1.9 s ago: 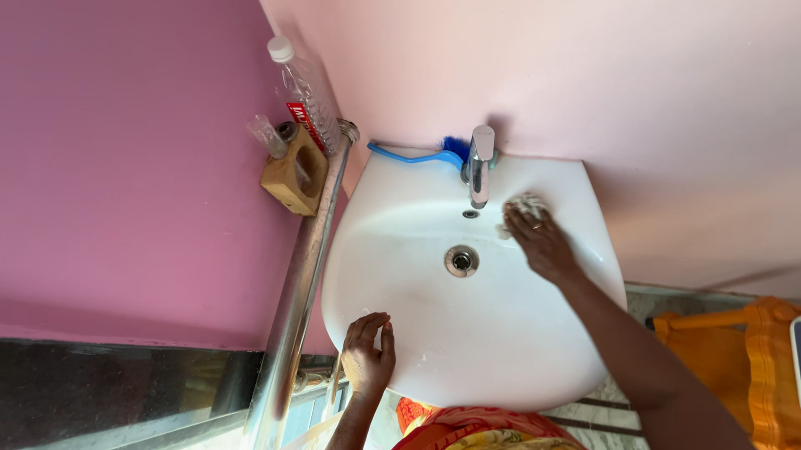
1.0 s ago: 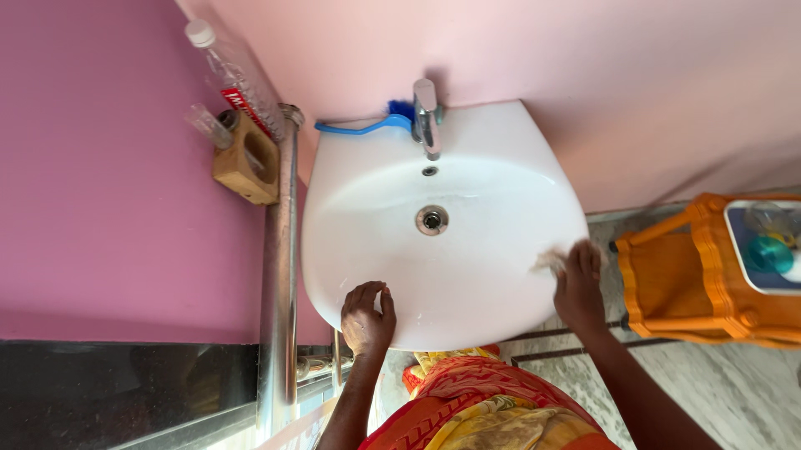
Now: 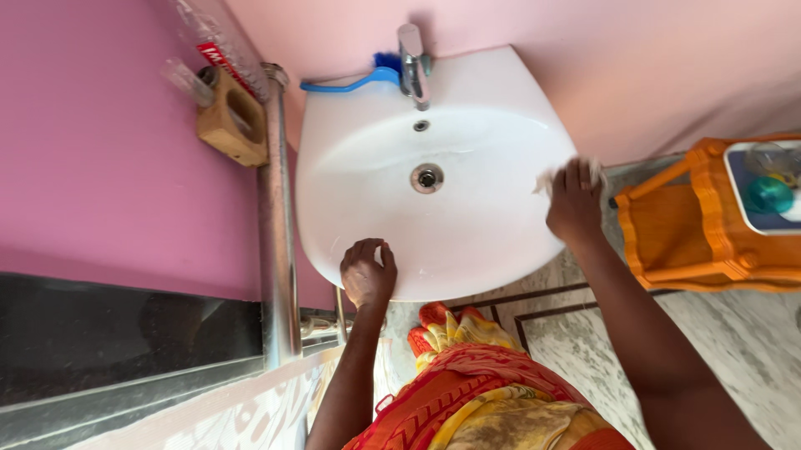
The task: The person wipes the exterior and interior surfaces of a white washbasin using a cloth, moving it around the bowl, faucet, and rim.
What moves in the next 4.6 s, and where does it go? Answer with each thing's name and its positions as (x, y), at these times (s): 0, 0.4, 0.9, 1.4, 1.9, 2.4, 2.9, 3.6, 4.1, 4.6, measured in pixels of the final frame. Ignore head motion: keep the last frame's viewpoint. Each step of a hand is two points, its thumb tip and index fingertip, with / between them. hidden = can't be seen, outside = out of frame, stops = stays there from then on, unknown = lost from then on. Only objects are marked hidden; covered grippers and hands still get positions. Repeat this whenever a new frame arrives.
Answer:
off-white cleaning cloth: (569, 176) (442, 274) (432, 279) (463, 263) (451, 301) (429, 298) (352, 270) (297, 206) (331, 137) (369, 126)
left hand: (382, 247)/(381, 247) (365, 254)/(360, 250) (334, 285)/(301, 296) (323, 286)/(303, 287) (319, 281)/(299, 282) (317, 288)/(300, 281) (316, 285)/(305, 279) (310, 281)/(312, 274) (308, 281)/(301, 277) (309, 282)/(304, 278)
right hand: (556, 201)/(559, 173) (446, 304)/(427, 284) (435, 309)/(420, 289) (461, 293)/(445, 269) (468, 324)/(437, 311) (442, 316)/(415, 297) (362, 289)/(342, 268) (308, 223)/(281, 200) (330, 155)/(318, 145) (369, 143)/(358, 116)

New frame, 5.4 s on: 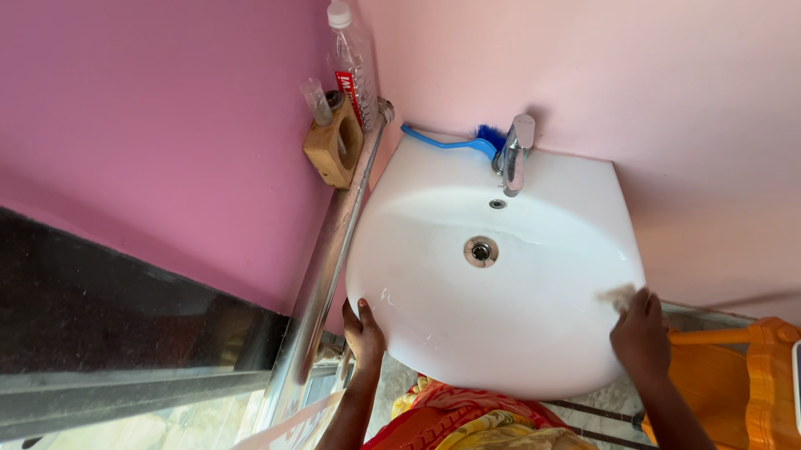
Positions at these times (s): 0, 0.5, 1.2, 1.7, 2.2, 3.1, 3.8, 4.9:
off-white cleaning cloth: (625, 299) (634, 239) (630, 265) (457, 323) (490, 337) (537, 337) (597, 295) (572, 301)
left hand: (361, 300)/(355, 292) (366, 296)/(358, 288) (377, 301)/(357, 288) (362, 301)/(359, 290) (381, 307)/(361, 296) (390, 315)/(357, 300) (384, 309)/(352, 295) (393, 308)/(385, 291)
right hand: (621, 308)/(647, 285) (614, 253)/(640, 212) (619, 277)/(650, 245) (453, 352)/(443, 326) (486, 367)/(468, 348) (537, 358)/(522, 345) (585, 321)/(568, 314) (553, 334)/(539, 318)

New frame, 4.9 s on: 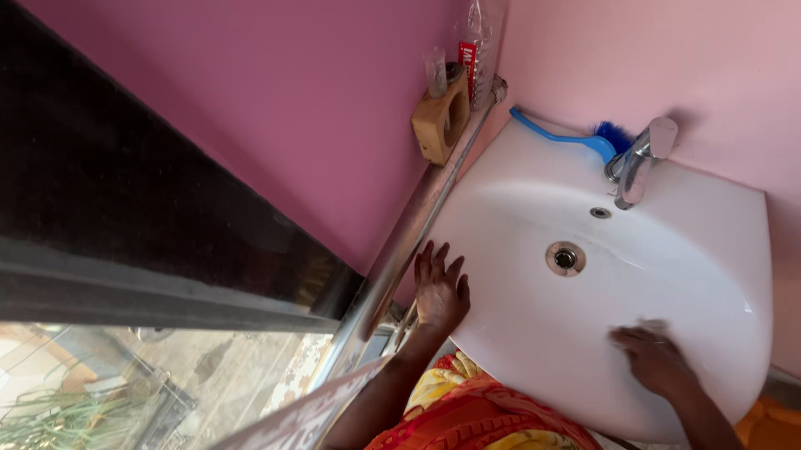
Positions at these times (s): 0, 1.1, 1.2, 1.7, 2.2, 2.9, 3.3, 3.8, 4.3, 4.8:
off-white cleaning cloth: (647, 330) (580, 348) (661, 337) (625, 330) (660, 356) (730, 297) (732, 309) (716, 229) (663, 224) (580, 204)
left hand: (462, 279)/(458, 260) (490, 290)/(485, 274) (506, 301)/(501, 285) (513, 300)/(503, 291) (503, 299)/(502, 291) (506, 299)/(500, 292) (489, 288)/(489, 277) (452, 265)/(444, 237) (445, 267)/(435, 241) (447, 274)/(438, 248)
right hand: (614, 357)/(601, 337) (583, 370)/(564, 354) (644, 359)/(622, 344) (618, 342)/(598, 333) (649, 377)/(626, 356) (709, 309)/(704, 282) (702, 316)/(710, 290) (687, 201)/(716, 187) (633, 209)/(651, 201) (577, 208)/(591, 190)

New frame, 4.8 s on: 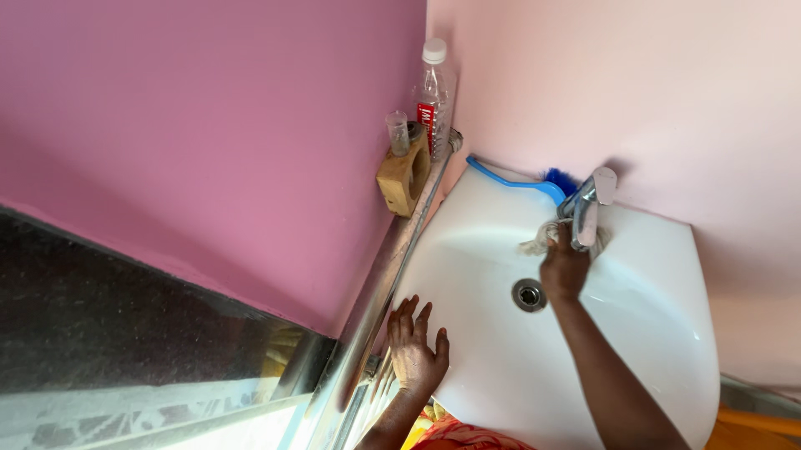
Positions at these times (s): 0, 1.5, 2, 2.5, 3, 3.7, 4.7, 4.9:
off-white cleaning cloth: (557, 238) (470, 364) (485, 361) (535, 366) (655, 395) (713, 319) (691, 230) (699, 290)
left hand: (437, 328)/(424, 303) (425, 330)/(407, 300) (460, 331)/(444, 305) (483, 320)/(469, 298) (518, 354)/(509, 335) (459, 316)/(445, 293) (428, 313)/(415, 292) (427, 313)/(415, 292)
right hand: (555, 242)/(565, 223) (468, 394)/(445, 375) (467, 387)/(449, 355) (504, 391)/(490, 360) (613, 403)/(611, 383) (683, 334)/(700, 306) (678, 244)/(684, 218) (687, 306)/(693, 273)

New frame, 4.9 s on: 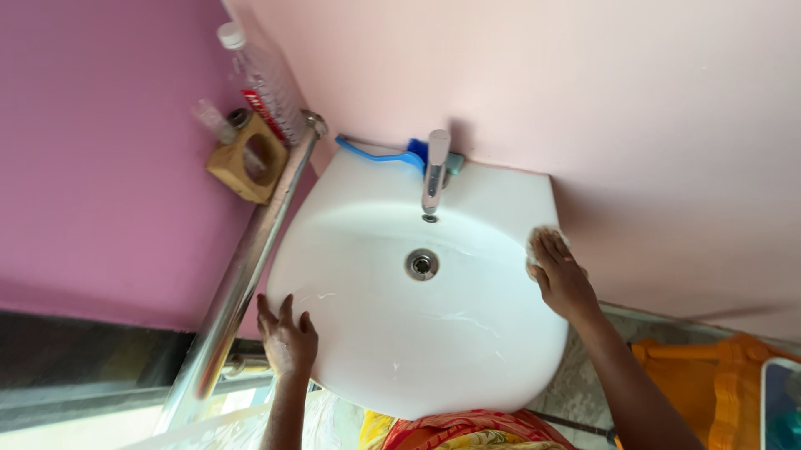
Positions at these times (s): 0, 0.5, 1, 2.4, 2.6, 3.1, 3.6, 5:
off-white cleaning cloth: (542, 247) (539, 229) (516, 208) (554, 273) (555, 270) (545, 240) (524, 226) (333, 365)
left hand: (304, 316)/(288, 297) (304, 317)/(290, 299) (303, 320)/(289, 303) (306, 315)/(293, 300) (307, 315)/(294, 300) (307, 317)/(293, 302) (307, 318)/(294, 303) (288, 326)/(280, 301)
right hand: (535, 264)/(536, 234) (525, 241)/(521, 214) (501, 218)/(501, 194) (549, 275)/(573, 242) (552, 270)/(576, 242) (548, 235)/(565, 208) (503, 242)/(514, 204) (339, 386)/(324, 348)

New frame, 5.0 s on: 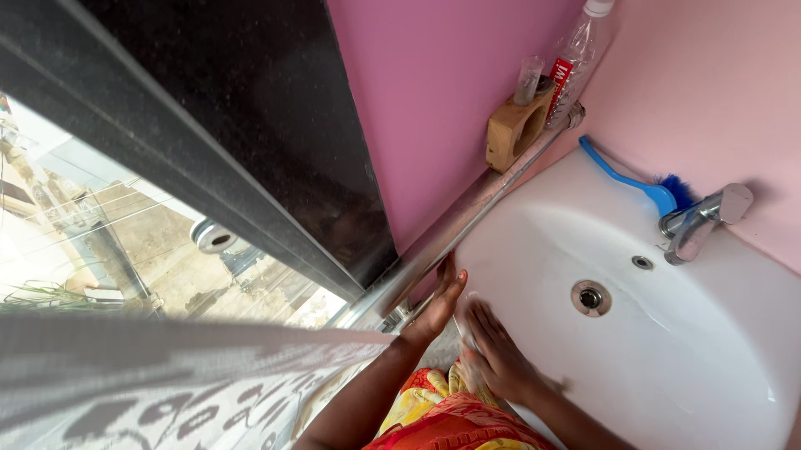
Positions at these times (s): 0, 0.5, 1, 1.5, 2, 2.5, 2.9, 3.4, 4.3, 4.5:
off-white cleaning cloth: (473, 330) (481, 226) (528, 192) (595, 284) (665, 379) (678, 269) (703, 366) outside (518, 361) (525, 362)
left hand: (463, 274)/(451, 247) (455, 271)/(434, 247) (454, 277)/(428, 245) (454, 279)/(430, 246) (451, 276)/(426, 244) (442, 274)/(421, 247) (436, 268)/(419, 248) (439, 267)/(422, 248) (460, 282)/(436, 254) (456, 278)/(435, 254)
right hand: (469, 350)/(472, 310) (471, 227)/(485, 199) (519, 197)/(538, 183) (619, 275)/(641, 259) (687, 401)/(712, 387) (668, 264)/(687, 249) (727, 342)/(751, 328) outside (515, 367)/(520, 344) (519, 365)/(532, 349)

